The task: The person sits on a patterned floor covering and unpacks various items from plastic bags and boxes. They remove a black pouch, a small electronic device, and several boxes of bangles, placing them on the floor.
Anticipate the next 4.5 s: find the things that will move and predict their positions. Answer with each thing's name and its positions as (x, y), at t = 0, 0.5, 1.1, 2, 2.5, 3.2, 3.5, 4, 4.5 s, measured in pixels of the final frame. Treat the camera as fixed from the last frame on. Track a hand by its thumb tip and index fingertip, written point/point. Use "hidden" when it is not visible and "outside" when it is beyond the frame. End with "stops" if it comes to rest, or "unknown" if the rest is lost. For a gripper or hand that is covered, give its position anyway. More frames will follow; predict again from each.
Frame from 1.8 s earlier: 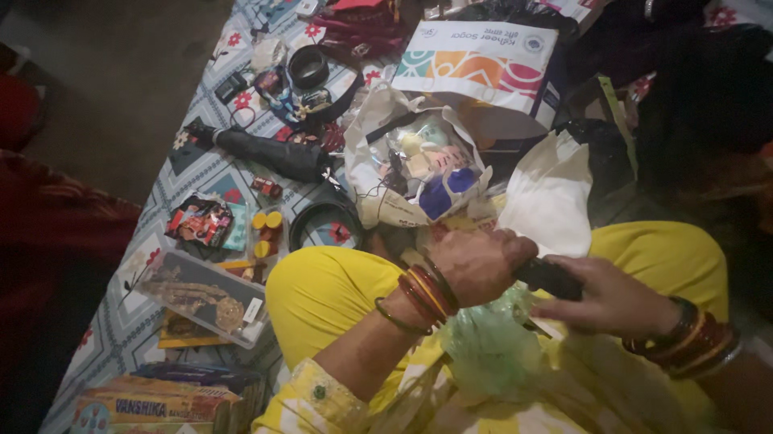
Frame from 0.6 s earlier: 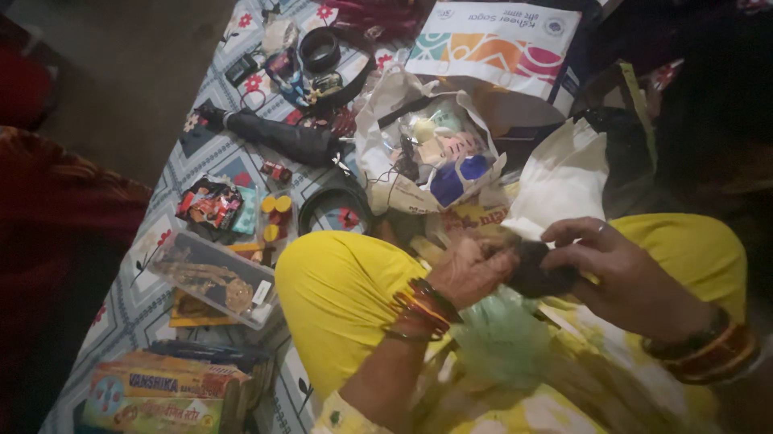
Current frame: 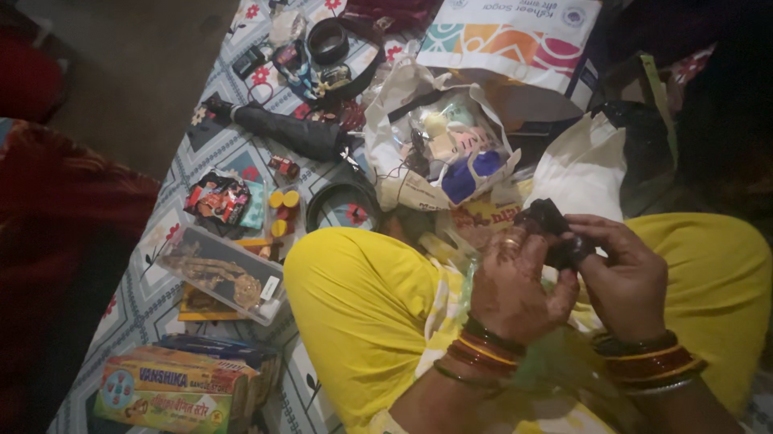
black pouch: (552, 235) (558, 244) (553, 196) (415, 152) (419, 156) (432, 175) stops
white carry bag with makeup items: (440, 142) (440, 142) (440, 142) (451, 162) (441, 155) (448, 154) (443, 146) (458, 150) (465, 148)
left hand: (569, 271)/(556, 240) (544, 258)/(536, 237) (527, 196)/(521, 167) (401, 160)/(402, 150) (410, 161)/(399, 147) (409, 170)/(391, 139) (420, 184)/(389, 130) (394, 151)/(403, 129) (475, 52)/(481, 33)
right hand: (577, 252)/(572, 228) (566, 267)/(582, 229) (582, 218)/(574, 181) (445, 170)/(425, 160) (424, 171)/(410, 146) (459, 177)/(457, 159) (493, 197)/(483, 179) (508, 206)/(507, 190) (521, 210)/(511, 195)

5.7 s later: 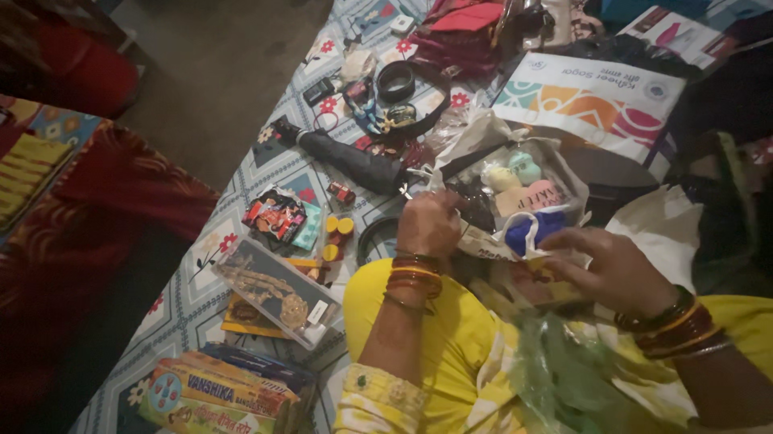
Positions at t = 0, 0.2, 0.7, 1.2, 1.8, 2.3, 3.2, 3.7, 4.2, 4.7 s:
white carry bag with makeup items: (513, 193) (509, 198) (499, 203) (457, 204) (457, 204) (457, 204) (457, 204) (483, 207) (496, 195) (488, 218)
small black tangled cord: hidden hidden hidden (461, 167) (234, 156) (210, 108) (271, 194) stops
left hand: (455, 210)/(465, 204) (435, 188)/(445, 178) (421, 193)/(432, 178) (470, 198)/(437, 159) (268, 156)/(252, 135) (231, 101)/(212, 88) (318, 152)/(298, 140) (413, 146)/(417, 145) (459, 231)/(459, 227) (347, 149)/(347, 143)
right hand: (548, 268)/(545, 248) (544, 248)/(539, 234) (485, 201)/(465, 181) (490, 179)/(482, 152) (357, 183)/(351, 163) (335, 178)/(335, 168) (382, 208)/(377, 201) (479, 158)/(480, 155) (541, 200)/(544, 188) (451, 171)/(446, 157)

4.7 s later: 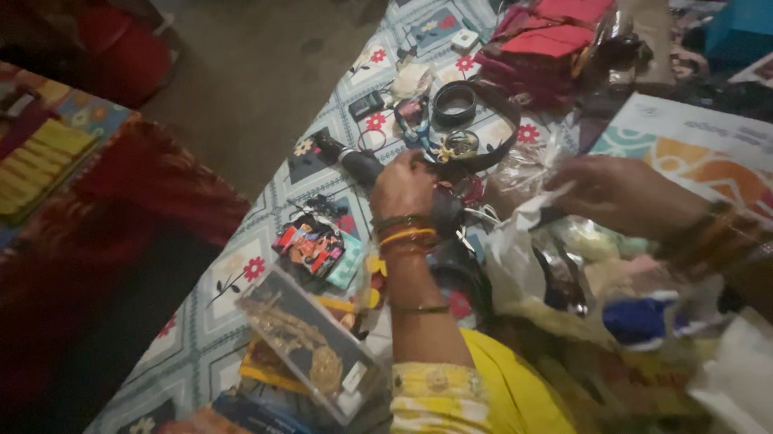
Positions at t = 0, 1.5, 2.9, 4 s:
white carry bag with makeup items: (598, 268) (546, 244) stops
bunch of red bangles: (465, 189) (444, 166) (459, 152) (469, 135)
left hand: (430, 160)/(428, 152) (423, 161)/(423, 147) (436, 158)/(412, 134) (469, 158)/(452, 162)
right hand: (559, 205)/(550, 185) (480, 185)/(463, 175) (474, 179)/(466, 165) (514, 174)/(519, 167)

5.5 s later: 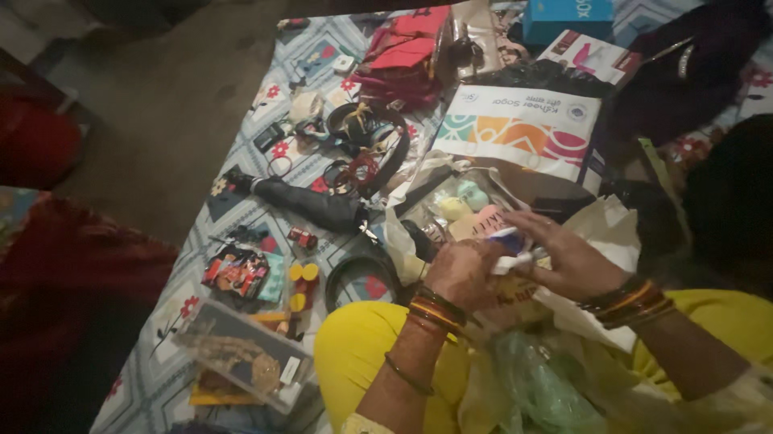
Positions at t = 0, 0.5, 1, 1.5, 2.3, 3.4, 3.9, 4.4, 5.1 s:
white carry bag with makeup items: (457, 223) (466, 221) (466, 214) (555, 329) (548, 282) (654, 421) stops
green plastic bag: (537, 380) (537, 380) (537, 380) (537, 380) (537, 380) (537, 380) (585, 418) (636, 288) (611, 257)
left hand: (514, 274)/(505, 245) (450, 167)/(452, 156) (407, 120)/(407, 102) (432, 197)/(454, 169) (388, 174)/(402, 139) (516, 294)/(540, 250) (569, 355)/(587, 339) (597, 305)/(593, 275) (568, 233)/(563, 191)
right hand: (521, 268)/(505, 220) (509, 233)/(501, 226) (532, 200)/(523, 196) (675, 180)/(659, 175) (642, 134)/(631, 113) (606, 366)/(610, 335) (610, 407)/(581, 387) (661, 264)/(651, 221) (659, 306)/(608, 223)

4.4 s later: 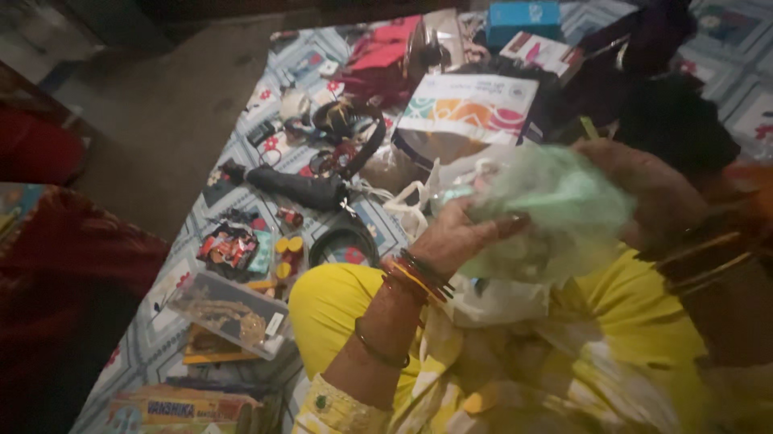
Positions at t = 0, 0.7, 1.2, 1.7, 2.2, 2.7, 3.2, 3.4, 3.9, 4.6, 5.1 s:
green plastic bag: (546, 211) (528, 186) (545, 192) (569, 177) (554, 167) (555, 209) (555, 222) (541, 200) (525, 211) (503, 209) (487, 202)
left hand: (518, 226)/(523, 212) (496, 172)/(497, 145) (536, 180)/(526, 139) (511, 212)/(510, 134) (506, 170)/(473, 175) (542, 260)/(553, 255) (534, 218)/(527, 221) (557, 234)/(541, 189) (520, 206)/(508, 190) (490, 233)/(485, 201) (468, 219)/(470, 200)
right hand: (575, 202)/(568, 169) (568, 228)/(537, 173) (544, 221)/(525, 191) (579, 198)/(572, 202) (569, 176)/(563, 159) (590, 191)/(563, 179) (562, 224)/(554, 201) (557, 195)/(561, 168) (538, 218)/(533, 194) (548, 176)/(522, 186) (516, 214)/(504, 189)

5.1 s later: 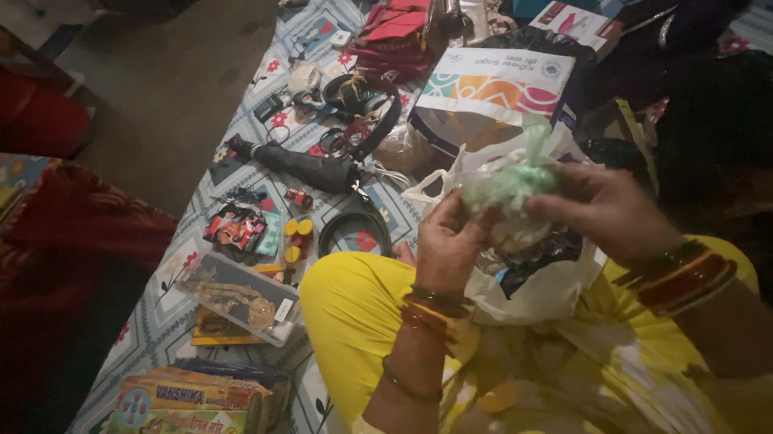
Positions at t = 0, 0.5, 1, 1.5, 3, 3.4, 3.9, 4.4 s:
white carry bag with makeup items: (528, 235) (528, 235) (528, 235) (528, 235) (540, 234) (547, 228) (542, 238) (544, 231)
green plastic bag: (513, 197) (513, 200) (511, 205) (476, 217) (443, 223) (486, 217) (555, 222) (544, 221)
left hand: (488, 210)/(489, 189) (501, 232)/(503, 213) (508, 239)/(501, 214) (461, 248)/(451, 221) (438, 249)/(440, 236) (477, 246)/(468, 224) (560, 255)/(534, 236) (562, 244)/(555, 216)
right hand: (542, 206)/(528, 177) (550, 201)/(532, 187) (541, 202)/(528, 172) (512, 224)/(501, 171) (670, 205)/(652, 174) (548, 304)/(518, 271) (594, 337)/(593, 310) (588, 275)/(611, 247)

